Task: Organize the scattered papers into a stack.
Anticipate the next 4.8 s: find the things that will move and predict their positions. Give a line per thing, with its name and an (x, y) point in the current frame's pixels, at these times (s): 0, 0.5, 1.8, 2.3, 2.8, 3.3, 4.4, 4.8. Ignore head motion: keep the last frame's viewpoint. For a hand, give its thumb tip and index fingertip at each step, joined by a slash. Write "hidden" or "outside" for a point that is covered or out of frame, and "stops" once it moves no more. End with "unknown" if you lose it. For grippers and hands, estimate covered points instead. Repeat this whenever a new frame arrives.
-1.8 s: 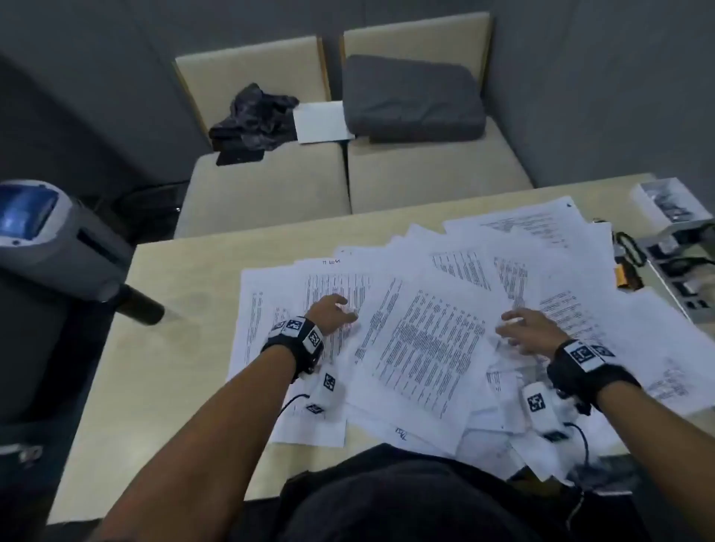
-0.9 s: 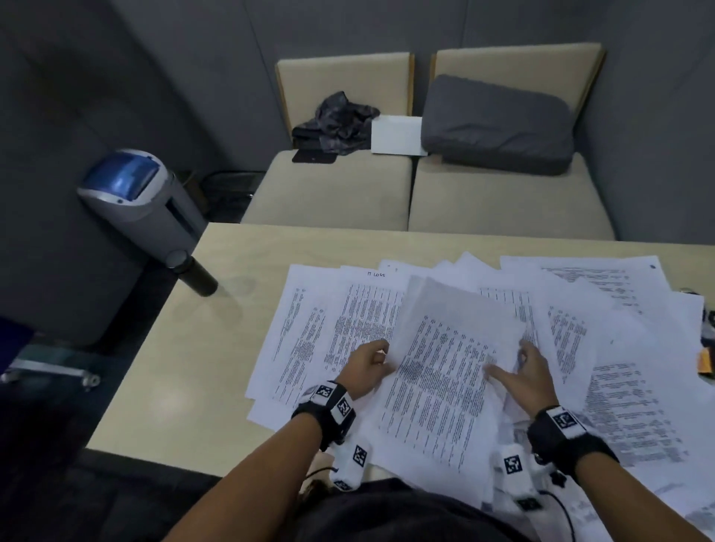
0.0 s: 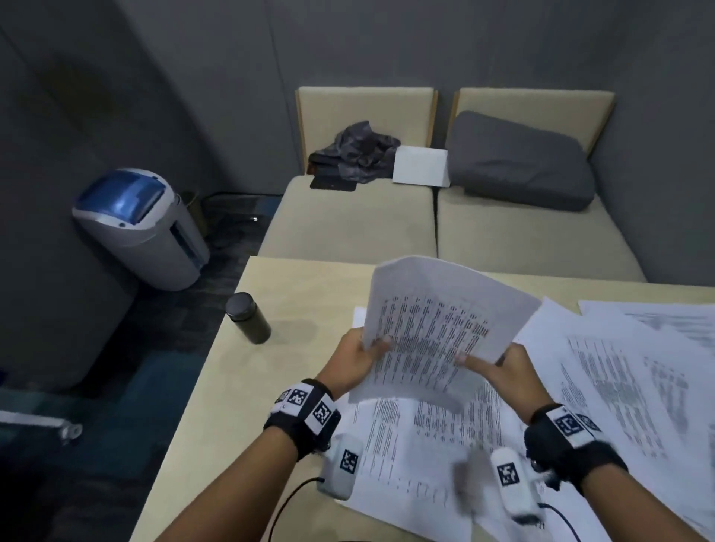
stack of printed papers: (433, 333) (355, 399) (340, 384) (358, 354) (424, 283) (408, 314) (380, 393) (400, 411)
printed sheets headed IT LOGS: (441, 430) (441, 430) (475, 349) (444, 333) hidden hidden hidden hidden
printed sheets marked HR: hidden (533, 410) (533, 410) (533, 410) (533, 410) (533, 410) (533, 410) (507, 394)
left hand: (392, 335)/(399, 339) (313, 378)/(316, 389) (304, 373)/(301, 379) (361, 351)/(364, 346) (380, 300)/(377, 297) (373, 318)/(370, 288) (343, 369)/(346, 379) (374, 382)/(370, 391)
right hand: (459, 360)/(463, 354) (529, 416)/(539, 404) (500, 354)/(509, 349) (473, 338)/(475, 332) (443, 307)/(453, 282) (435, 320)/(442, 299) (567, 416)/(577, 405) (505, 396)/(510, 395)

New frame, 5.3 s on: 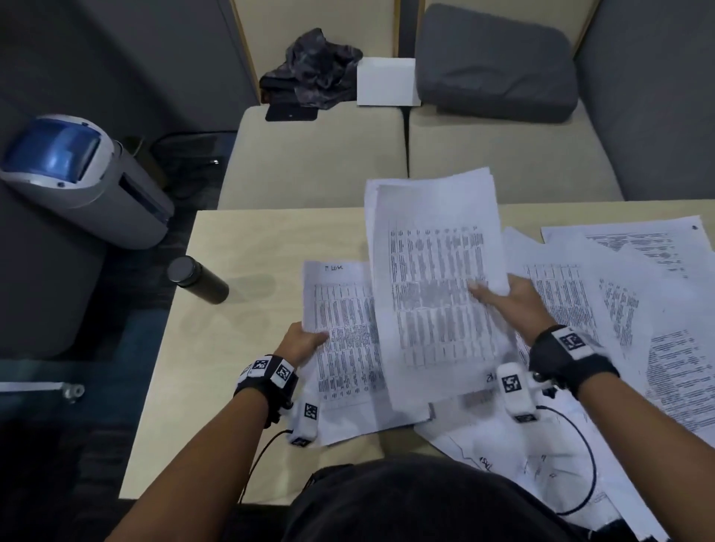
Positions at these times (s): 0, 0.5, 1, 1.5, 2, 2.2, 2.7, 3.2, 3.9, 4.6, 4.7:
stack of printed papers: (346, 349) (389, 331) (385, 265) (384, 293) (395, 349) (394, 351) (355, 354) (417, 354) (414, 355) (366, 348) (411, 351)
printed table sheets: (506, 314) (506, 314) (506, 314) (506, 314) (535, 339) (527, 340) (468, 336) hidden hidden hidden hidden
printed table sheets: (562, 296) (562, 296) (562, 296) (562, 296) (562, 296) (562, 296) (562, 296) (562, 296) (550, 312) (454, 332) (426, 346)
left hand: (331, 334)/(327, 334) (361, 323)/(351, 315) (361, 284)/(361, 261) (342, 277)/(343, 287) (358, 320)/(358, 329) (361, 322)/(359, 328) (358, 320)/(348, 325) (376, 349)/(366, 347) (374, 348)/(363, 349) (352, 320)/(340, 325) (371, 312)/(359, 323)
right hand: (469, 285)/(473, 283) (412, 328)/(430, 311) (413, 285)/(420, 272) (487, 309)/(485, 294) (538, 334)/(553, 324) (515, 340)/(523, 336) (458, 337)/(462, 327) (484, 352)/(490, 346) (587, 320)/(636, 315) (493, 339)/(495, 327) (460, 350)/(465, 339)

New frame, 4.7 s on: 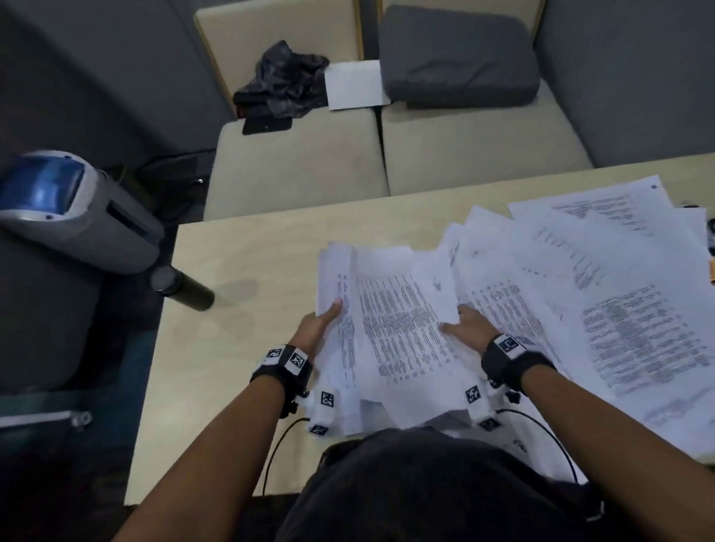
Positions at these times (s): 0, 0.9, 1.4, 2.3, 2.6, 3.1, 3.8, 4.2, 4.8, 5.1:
stack of printed papers: (391, 333) (345, 259) (347, 257) (357, 345) (348, 342) (338, 336) (358, 322) (417, 314) (408, 305) (384, 254)
loose bunch of printed sheets: (508, 313) (508, 313) (508, 313) (464, 337) (478, 306) (507, 284) (484, 281) (430, 296) hidden hidden
left hand: (346, 299)/(340, 313) (315, 267)/(303, 235) (315, 269)/(312, 263) (326, 330)/(316, 333) (314, 328)/(305, 333) (307, 322)/(299, 329) (337, 305)/(329, 313) (359, 287)/(360, 315) (363, 329)/(365, 305) (354, 286)/(341, 263)
right hand: (438, 327)/(444, 318) (376, 255)/(380, 229) (368, 271)/(372, 258) (503, 338)/(524, 315) (525, 302)/(551, 272) (577, 267)/(580, 257) (563, 241)/(553, 237) (486, 284)/(494, 276) (443, 308)/(454, 293) (418, 276)/(434, 249)

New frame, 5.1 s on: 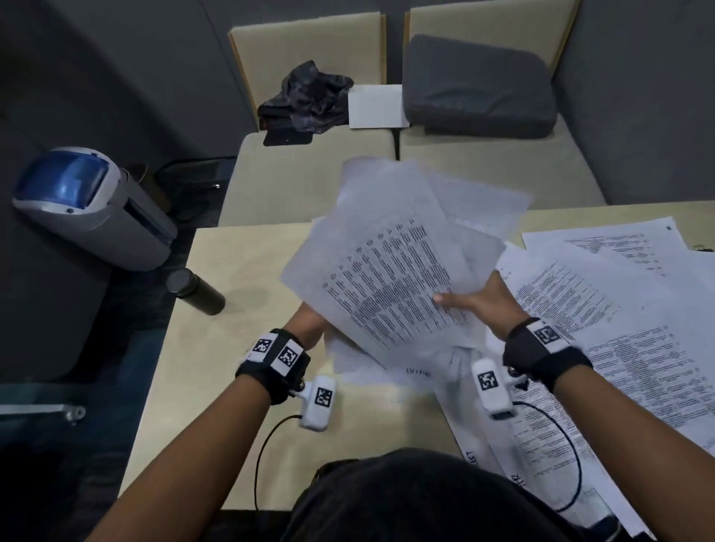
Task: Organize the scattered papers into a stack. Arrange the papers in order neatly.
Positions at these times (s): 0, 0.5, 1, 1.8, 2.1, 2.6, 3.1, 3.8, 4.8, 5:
stack of printed papers: (400, 274) (394, 268) (391, 297) (393, 282) (388, 276) (387, 249) (371, 296) (370, 303) (372, 213) (363, 285)
left hand: (371, 304)/(357, 280) (312, 281)/(328, 276) (342, 291)/(340, 256) (344, 284)/(348, 283) (332, 254)/(352, 256) (310, 261)/(310, 234) (329, 317)/(320, 292) (321, 320)/(316, 301) (332, 234)/(329, 209) (339, 316)/(340, 297)
right hand: (433, 298)/(449, 273) (423, 264)/(435, 257) (435, 277)/(428, 273) (418, 288)/(427, 268) (441, 247)/(425, 208) (457, 252)/(469, 227) (452, 324)/(449, 293) (433, 316)/(440, 324) (392, 242)/(431, 232) (384, 318)/(395, 313)

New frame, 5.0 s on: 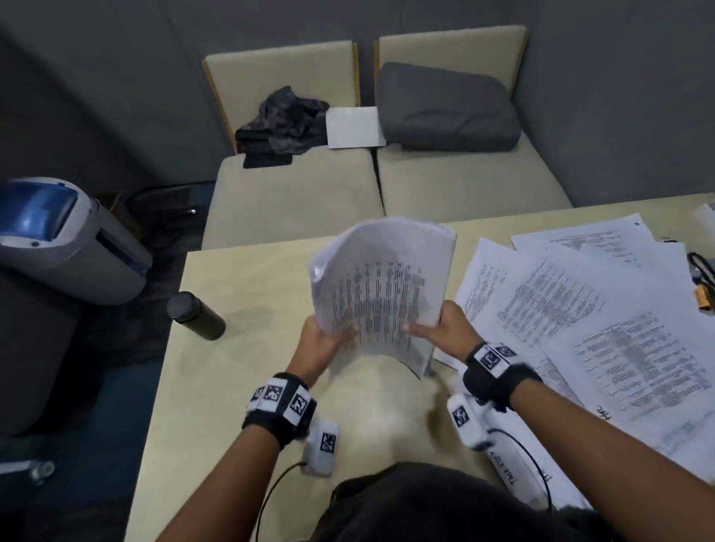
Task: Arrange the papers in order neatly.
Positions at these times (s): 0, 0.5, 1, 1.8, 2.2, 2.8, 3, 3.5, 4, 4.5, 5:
stack of printed papers: (380, 293) (412, 301) (493, 318) (545, 362) (547, 365) (544, 320) (598, 336) (711, 232) (660, 283) (636, 281) (528, 313)
printed sheets marked Hr.: (639, 367) (639, 367) (639, 367) (691, 359) outside (666, 308) (639, 310) hidden hidden hidden hidden
printed sheets marked HR: hidden (574, 429) (574, 429) (574, 429) (574, 429) (574, 429) (574, 429) (574, 429) (574, 429) (574, 429) (598, 392)
left hand: (360, 325)/(360, 305) (356, 313)/(361, 319) (455, 296)/(449, 305) (508, 340)/(511, 350) (509, 340)/(516, 349) (568, 318)/(570, 308) (582, 293)/(584, 309) (652, 272)/(660, 241) (629, 274)/(629, 263) (612, 281)/(609, 270) (493, 303)/(487, 313)
right hand: (402, 324)/(410, 318) (423, 323)/(443, 339) (661, 407)/(664, 398) (692, 370)/(698, 375) outside (702, 295)/(695, 293) (663, 312)/(651, 293) outside (692, 285)/(686, 274) (660, 292)/(653, 287) (714, 394)/outside

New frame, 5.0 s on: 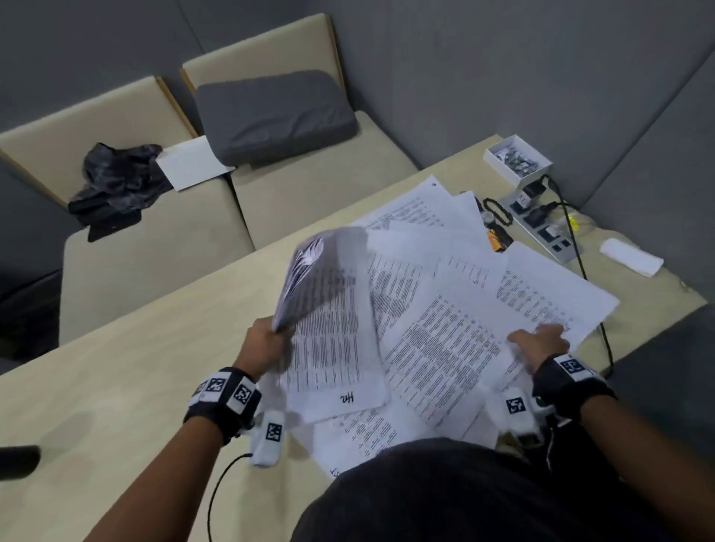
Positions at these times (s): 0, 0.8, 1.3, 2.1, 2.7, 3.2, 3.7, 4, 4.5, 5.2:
stack of printed papers: (330, 324) (343, 370) (349, 356) (344, 362) (336, 357) (361, 313) (364, 241) (363, 270) (355, 245) (370, 253)
printed sheets marked HR: (447, 358) (417, 258) (351, 358) hidden hidden hidden hidden hidden hidden hidden
printed table sheets: (393, 288) (393, 288) (393, 288) (400, 278) (438, 148) (366, 311) hidden hidden hidden hidden
left hand: (292, 328)/(285, 342) (317, 357)/(310, 363) (327, 334)/(328, 343) (312, 365)/(305, 368) (305, 355)/(291, 359) (310, 293)/(334, 302) (328, 271)/(320, 249) (328, 277)/(323, 253) (322, 262)/(304, 244) (313, 245)/(318, 243)
right hand: (507, 336)/(536, 331) (445, 249)/(446, 241) (372, 338)/(375, 316) (404, 284)/(422, 282) (481, 138)/(486, 153) (386, 290)/(392, 282) (392, 246)/(405, 235) (384, 280)/(396, 255) (374, 266)/(403, 254) (416, 220)/(421, 232)

